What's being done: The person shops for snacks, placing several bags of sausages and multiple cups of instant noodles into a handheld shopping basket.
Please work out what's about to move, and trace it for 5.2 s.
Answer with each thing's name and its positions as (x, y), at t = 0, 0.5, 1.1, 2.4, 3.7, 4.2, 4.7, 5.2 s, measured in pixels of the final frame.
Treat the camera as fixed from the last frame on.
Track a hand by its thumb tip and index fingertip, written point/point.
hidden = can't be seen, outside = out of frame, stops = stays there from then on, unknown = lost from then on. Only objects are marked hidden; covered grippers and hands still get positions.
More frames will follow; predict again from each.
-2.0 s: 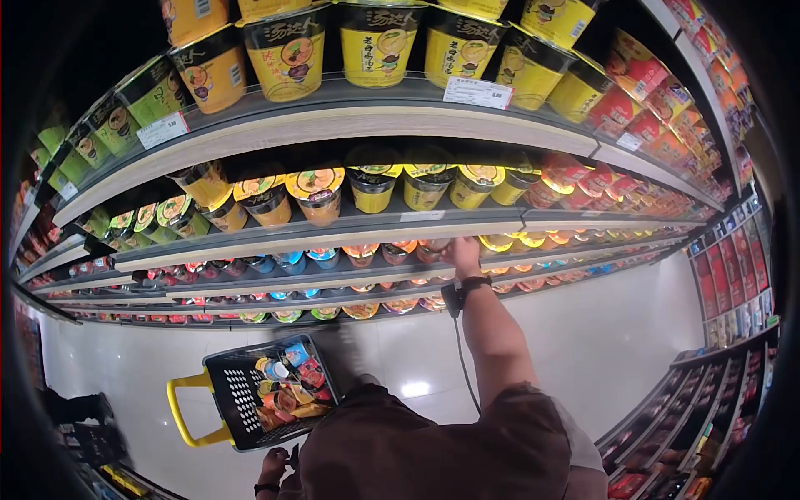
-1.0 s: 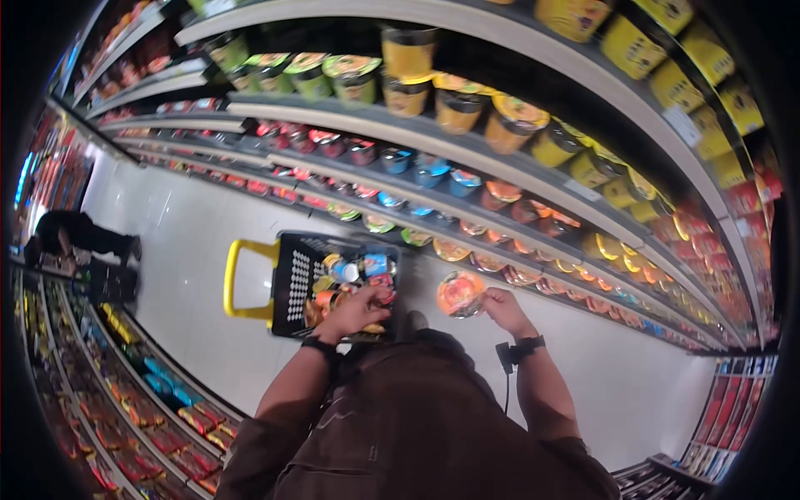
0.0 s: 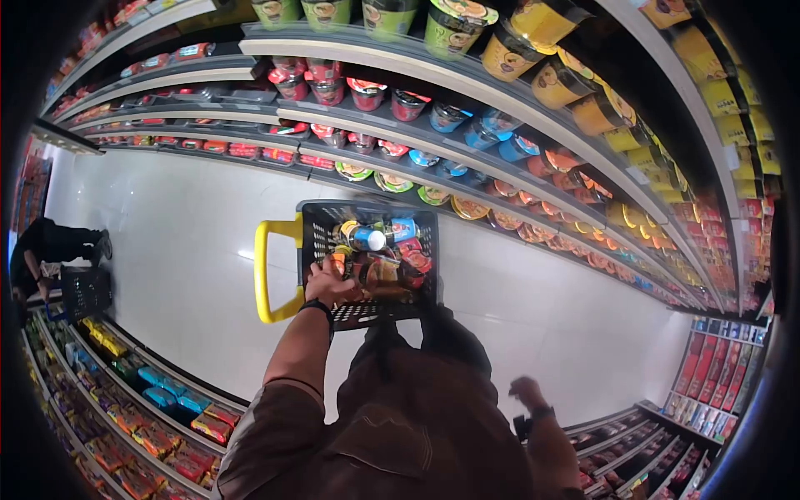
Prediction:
black shopping basket with yellow handle: (369, 262) (369, 262) (387, 272) (417, 282) (469, 316) (489, 323) (524, 331) (522, 325)
dark noodle cup with orange lid: (342, 267) (346, 242) (447, 298) (447, 298) (447, 298) hidden hidden hidden
left hand: (354, 286)/(327, 257) (354, 268)/(336, 233) (267, 265)/(244, 248) (324, 276)/(320, 277) (410, 290)/(393, 280) (433, 305)/(424, 305) (484, 335)/(479, 337) (480, 334)/(476, 334)
right hand: (512, 384)/(510, 386) (505, 405)/(501, 408) (514, 416)/(510, 415) (499, 414)/(493, 413) (515, 430)/(511, 427) (526, 443)/(521, 441) (548, 419)/(541, 418) (537, 420)/(530, 419)

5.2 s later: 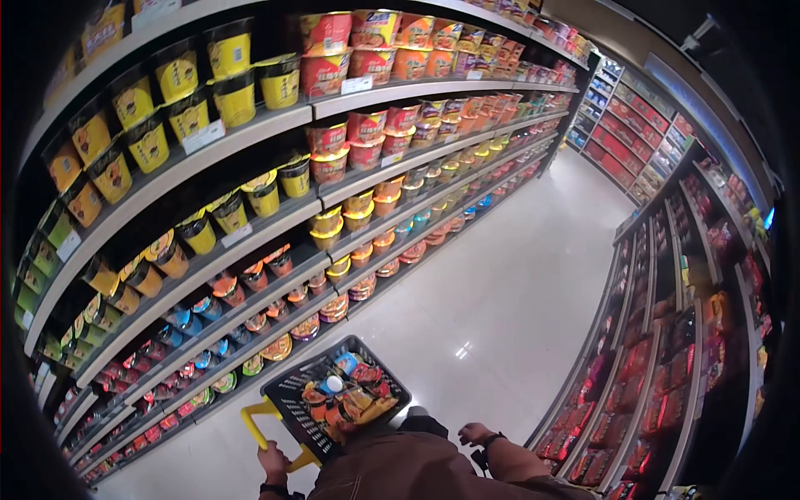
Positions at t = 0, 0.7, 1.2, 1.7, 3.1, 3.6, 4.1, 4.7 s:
black shopping basket with yellow handle: (335, 397) (339, 394) (365, 365) (373, 357) hidden hidden (386, 349) (390, 353)
left hand: (273, 443)/(274, 444) (285, 433)/(290, 439) (328, 405)/(333, 410) (340, 389)/(344, 394) unknown
right hand: (461, 431)/(459, 434) (518, 367)/(515, 371) (530, 373)/(527, 378) (529, 363)/(526, 368) unknown

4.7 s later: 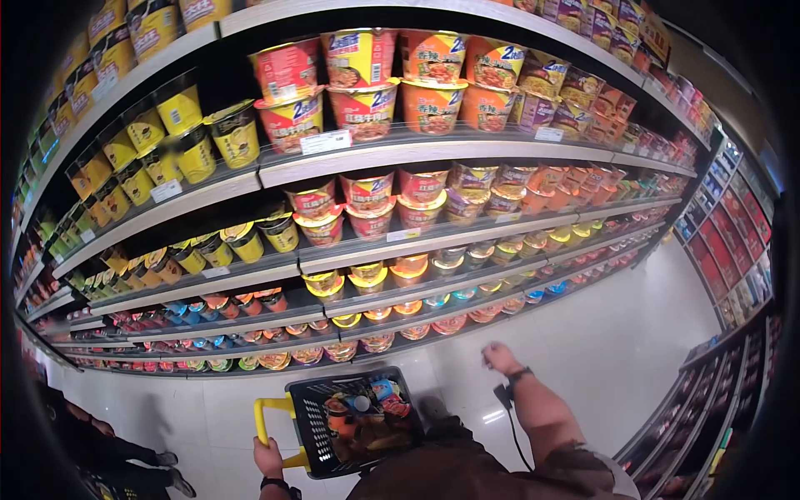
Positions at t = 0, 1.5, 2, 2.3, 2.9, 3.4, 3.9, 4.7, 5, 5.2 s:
green instant noodle bowl: hidden hidden (464, 286) (430, 343) (393, 390) (380, 399) (396, 384) (403, 393) (390, 411) (385, 418)
left hand: (269, 439)/(264, 443) (365, 456)/(364, 455) (369, 393)/(366, 390) (415, 359)/(399, 345) (371, 398)/(364, 389) (345, 417)/(339, 405) (285, 454)/(256, 450) stops
right hand: (484, 349)/(482, 353) (469, 250)/(471, 259) (491, 288)/(497, 296) (463, 328)/(467, 336) (412, 368)/(402, 361) (392, 386)/(377, 380) (419, 392)/(392, 368) (398, 388)/(393, 365) (383, 404)/(384, 386) (377, 410)/(382, 395)

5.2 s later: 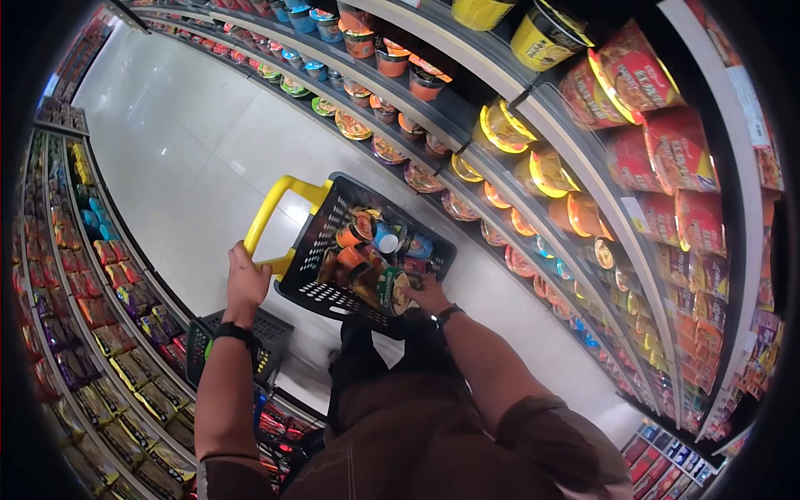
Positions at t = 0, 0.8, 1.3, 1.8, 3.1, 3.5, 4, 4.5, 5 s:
green instant noodle bowl: (396, 290) (382, 256) stops
green instant noodle bowl: hidden hidden (637, 298) (637, 298) (615, 324) (494, 326) (391, 328) (402, 347) (402, 347)
left hand: (263, 265)/(244, 242) (260, 265)/(239, 239) (260, 261)/(235, 240) (320, 347)/(315, 340) (362, 348)/(358, 342) (335, 366)/(331, 359) (293, 397)/(291, 388) (238, 300)/(240, 294) (275, 220)/(266, 209)
right hand: (403, 292)/(420, 276) (458, 295)/(456, 292) (636, 314)/(630, 309) (646, 297)/(639, 295) (608, 329)/(601, 334) (496, 314)/(492, 320) (395, 317)/(400, 319) (455, 319)/(455, 318) (471, 410)/(472, 401)

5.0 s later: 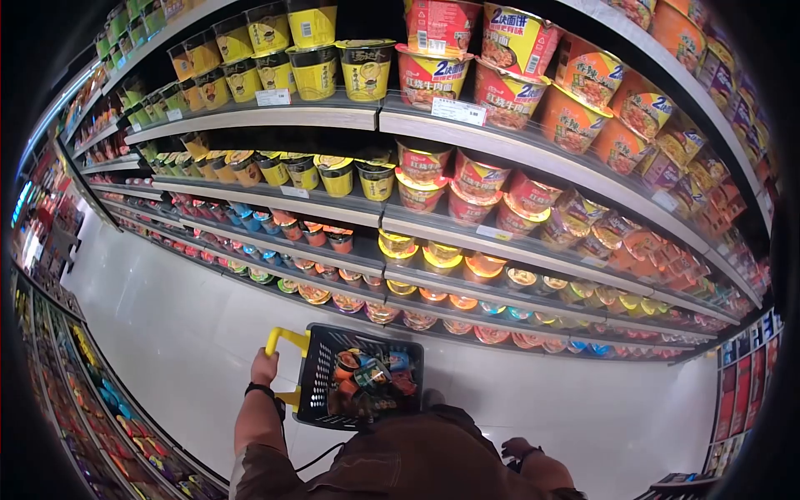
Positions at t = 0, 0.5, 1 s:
left hand: (276, 353)/(268, 350) (269, 380)/(263, 384) (269, 392)/(266, 398)
right hand: (505, 456)/(502, 450) (480, 383)/(477, 385) (486, 403)/(486, 406)

